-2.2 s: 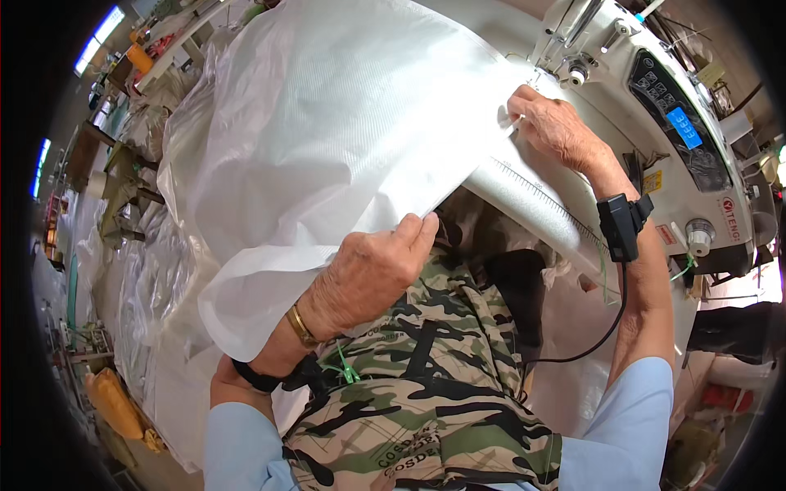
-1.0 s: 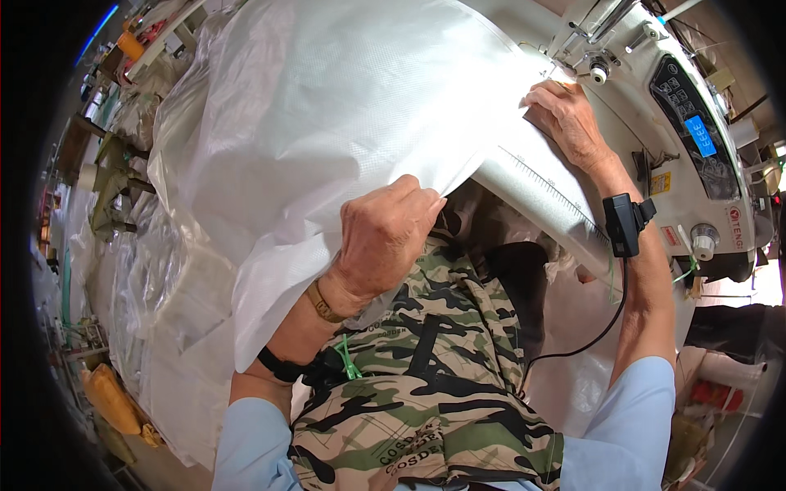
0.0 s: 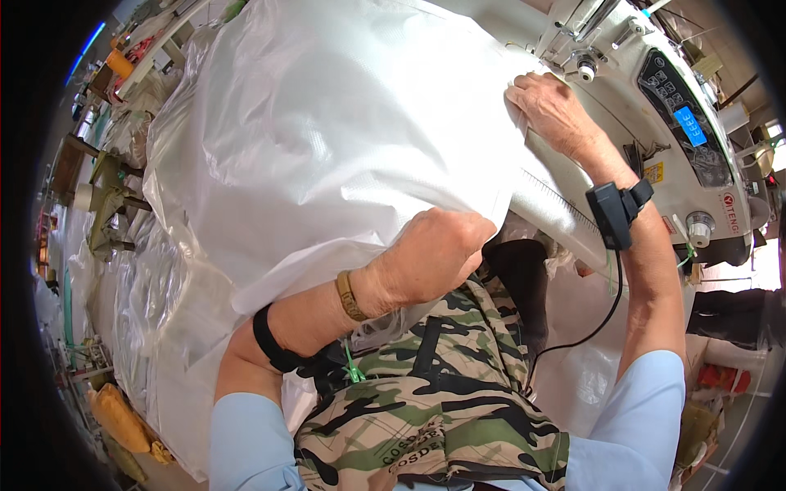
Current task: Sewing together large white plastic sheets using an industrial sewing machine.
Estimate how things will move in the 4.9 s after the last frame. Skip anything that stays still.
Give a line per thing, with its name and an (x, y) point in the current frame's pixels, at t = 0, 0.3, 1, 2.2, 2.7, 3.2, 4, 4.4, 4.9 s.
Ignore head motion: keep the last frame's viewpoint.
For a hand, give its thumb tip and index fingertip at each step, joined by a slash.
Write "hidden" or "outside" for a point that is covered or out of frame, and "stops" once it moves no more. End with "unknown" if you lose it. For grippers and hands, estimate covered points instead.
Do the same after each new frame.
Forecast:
large white woven plastic sheets with clear liner: (350, 141) (341, 134) (349, 135) (374, 89) (359, 88) (348, 119) (340, 146) (420, 204) (411, 183)
left hand: (470, 249)/(486, 233) (463, 251)/(478, 231) (453, 243)/(467, 223) (484, 147)/(486, 151) (500, 119)/(501, 101) (411, 114)/(399, 67) (413, 110)/(403, 64) (407, 120)/(391, 61) (403, 56)/(391, 47)
right hand: (525, 106)/(522, 100) (524, 111)/(538, 100) (518, 109)/(526, 107) (515, 113)/(507, 105) (517, 108)/(512, 100) (482, 180)/(488, 178) (355, 245)/(365, 252) (594, 329)/(561, 316) (532, 256)/(530, 254)

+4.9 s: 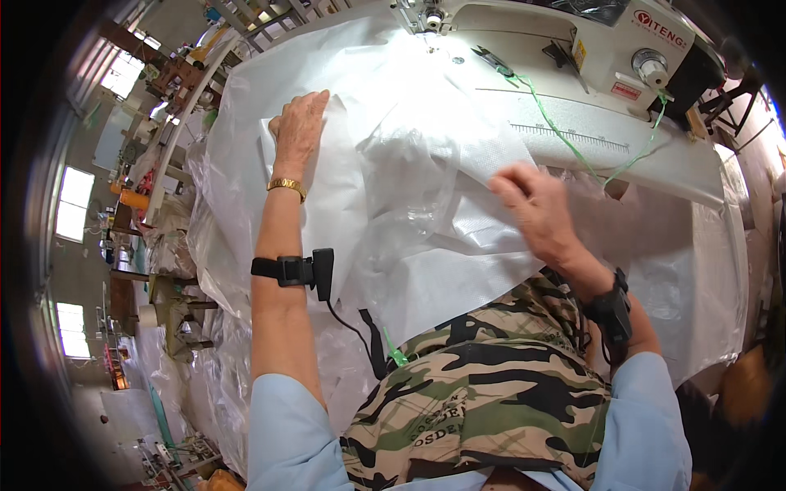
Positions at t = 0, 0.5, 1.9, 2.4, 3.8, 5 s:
large white woven plastic sheets with clear liner: (375, 178) (358, 171) (382, 180) (368, 180) (373, 150) (333, 164)
left hand: (328, 96)/(322, 93) (292, 101)/(283, 99) (389, 300)/(360, 240) (408, 241)/(399, 241) (406, 224)/(401, 238) (424, 214)/(415, 225)
right hand: (494, 184)/(499, 185) (433, 248)/(425, 258) (372, 363)/(367, 354) (449, 272)/(451, 272) (399, 285)/(406, 277) (511, 230)/(518, 229)

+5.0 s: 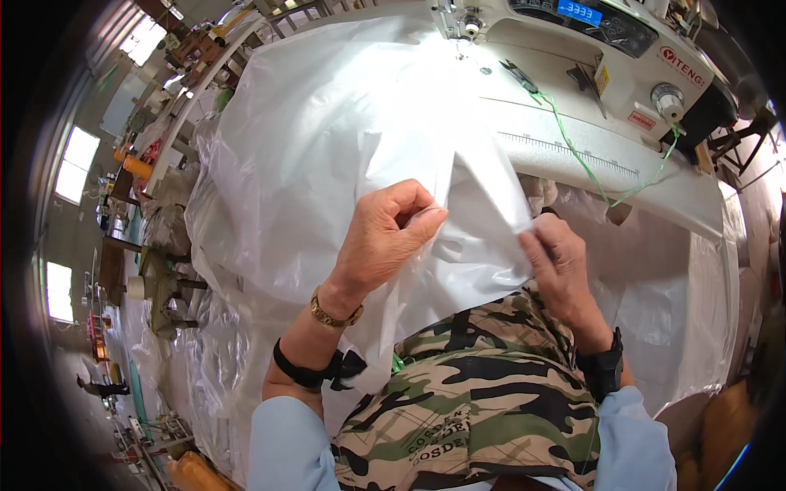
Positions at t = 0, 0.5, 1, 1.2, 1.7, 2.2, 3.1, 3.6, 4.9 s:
large white woven plastic sheets with clear liner: (356, 153) (342, 159) (376, 134) (361, 125) (326, 134) (325, 164) (311, 157) (320, 162) (336, 107)
left hand: (442, 213)/(432, 223) (440, 223)/(439, 230) (371, 186)/(364, 201) (335, 120)/(329, 133) (358, 236)/(363, 233) (385, 237)/(389, 233) (380, 216)/(380, 202) (392, 219)/(398, 210) (445, 113)/(438, 116)
right hand: (521, 239)/(528, 239) (453, 257)/(459, 249) (448, 205)/(467, 169) (333, 216)/(331, 177) (343, 259)/(337, 250) (422, 144)/(426, 139) (432, 144)/(439, 132) (441, 116)/(454, 96) (454, 101)/(463, 83)

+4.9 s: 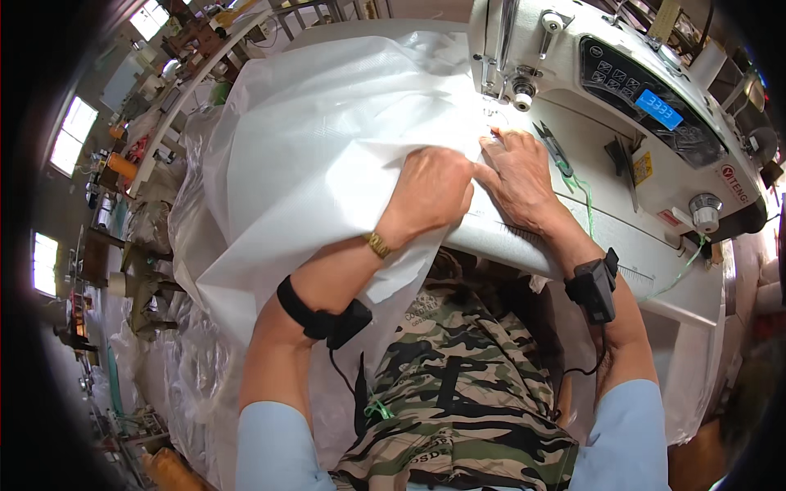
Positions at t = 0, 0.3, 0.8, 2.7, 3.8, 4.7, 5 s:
large white woven plastic sheets with clear liner: (332, 160) (327, 167) (344, 202) (378, 222) (386, 238) (345, 283) (355, 265)
left hand: (460, 186)/(451, 187) (483, 158)/(475, 149) (344, 150)/(358, 147) (402, 272)/(400, 253) (434, 291)/(429, 302) (453, 313)/(448, 318) (435, 307)/(437, 316)
right hand: (472, 168)/(484, 142) (485, 152)/(485, 138) (479, 175)/(484, 169) (445, 337)/(442, 344) (405, 361)/(420, 362) (439, 381)/(458, 376) (406, 391)/(429, 388)

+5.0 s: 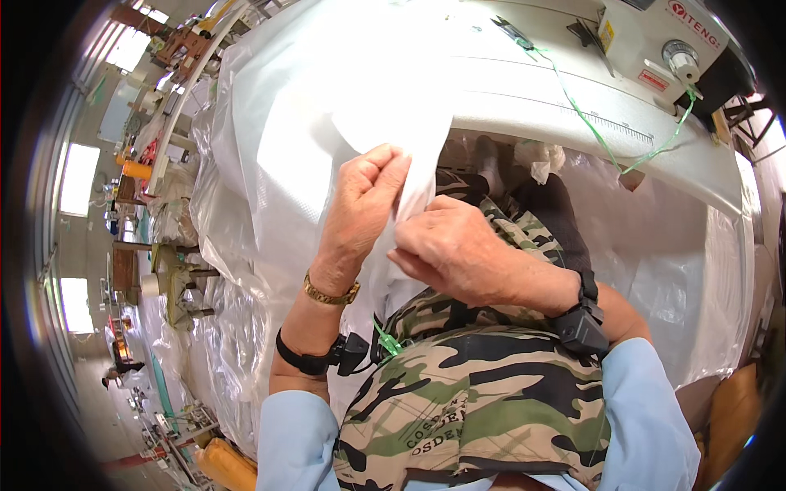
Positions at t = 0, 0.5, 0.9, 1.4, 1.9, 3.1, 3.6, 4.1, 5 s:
large white woven plastic sheets with clear liner: (325, 129) (340, 78) (329, 110) (319, 150) (315, 161) (311, 169) (322, 130) (333, 96) (333, 74)
left hand: (408, 161)/(414, 174) (360, 89)/(346, 100) (411, 197)/(397, 203) (418, 198)/(418, 204) (431, 211)/(407, 179) (406, 192)/(407, 176) (416, 194)/(420, 189) (423, 142)/(415, 143) (433, 64)/(426, 67)
right hand: (395, 261)/(417, 254) (326, 166)/(319, 150) (384, 230)/(377, 224) (433, 186)/(418, 177) (434, 192)/(425, 183) (428, 139)/(437, 104) (431, 80)/(435, 47) (431, 75)/(451, 51) (449, 47)/(447, 48)

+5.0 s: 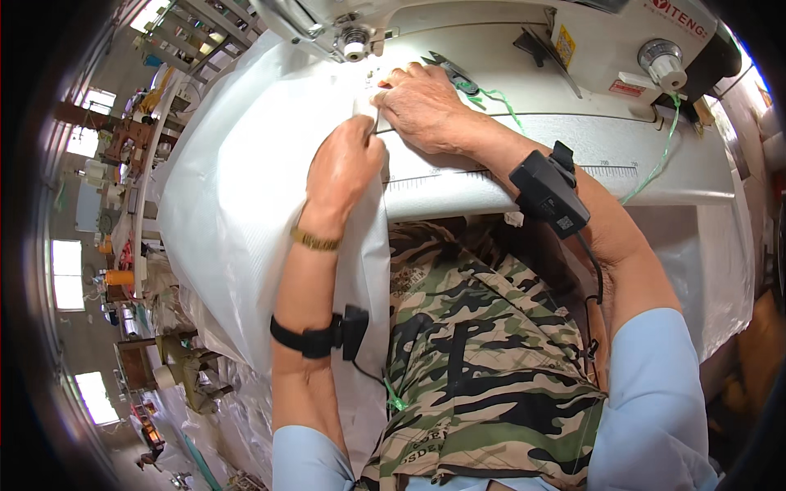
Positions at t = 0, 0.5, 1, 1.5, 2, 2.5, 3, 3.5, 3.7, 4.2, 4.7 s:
large white woven plastic sheets with clear liner: (264, 184) (263, 182) (256, 178) (247, 204) (286, 218) (331, 194) (315, 197) (274, 261) (273, 251) (252, 261) (280, 272)
left hand: (367, 139)/(361, 141) (358, 143)/(357, 131) (358, 129)/(342, 104) (358, 132)/(344, 111) (117, 235)/(125, 207) (211, 168)/(221, 165) (216, 203)/(223, 206) (176, 304)/(150, 293) (342, 357)/(328, 326) (331, 339)/(325, 320) (214, 278)/(226, 266)
right hand: (381, 109)/(379, 106) (391, 121)/(382, 115) (388, 120)/(373, 110) (379, 117)/(372, 106) (394, 118)/(386, 95) (413, 120)/(405, 89) (386, 120)/(395, 109) (400, 189)/(397, 170) (382, 299)/(404, 284) (273, 323)/(273, 303) (396, 319)/(381, 317)

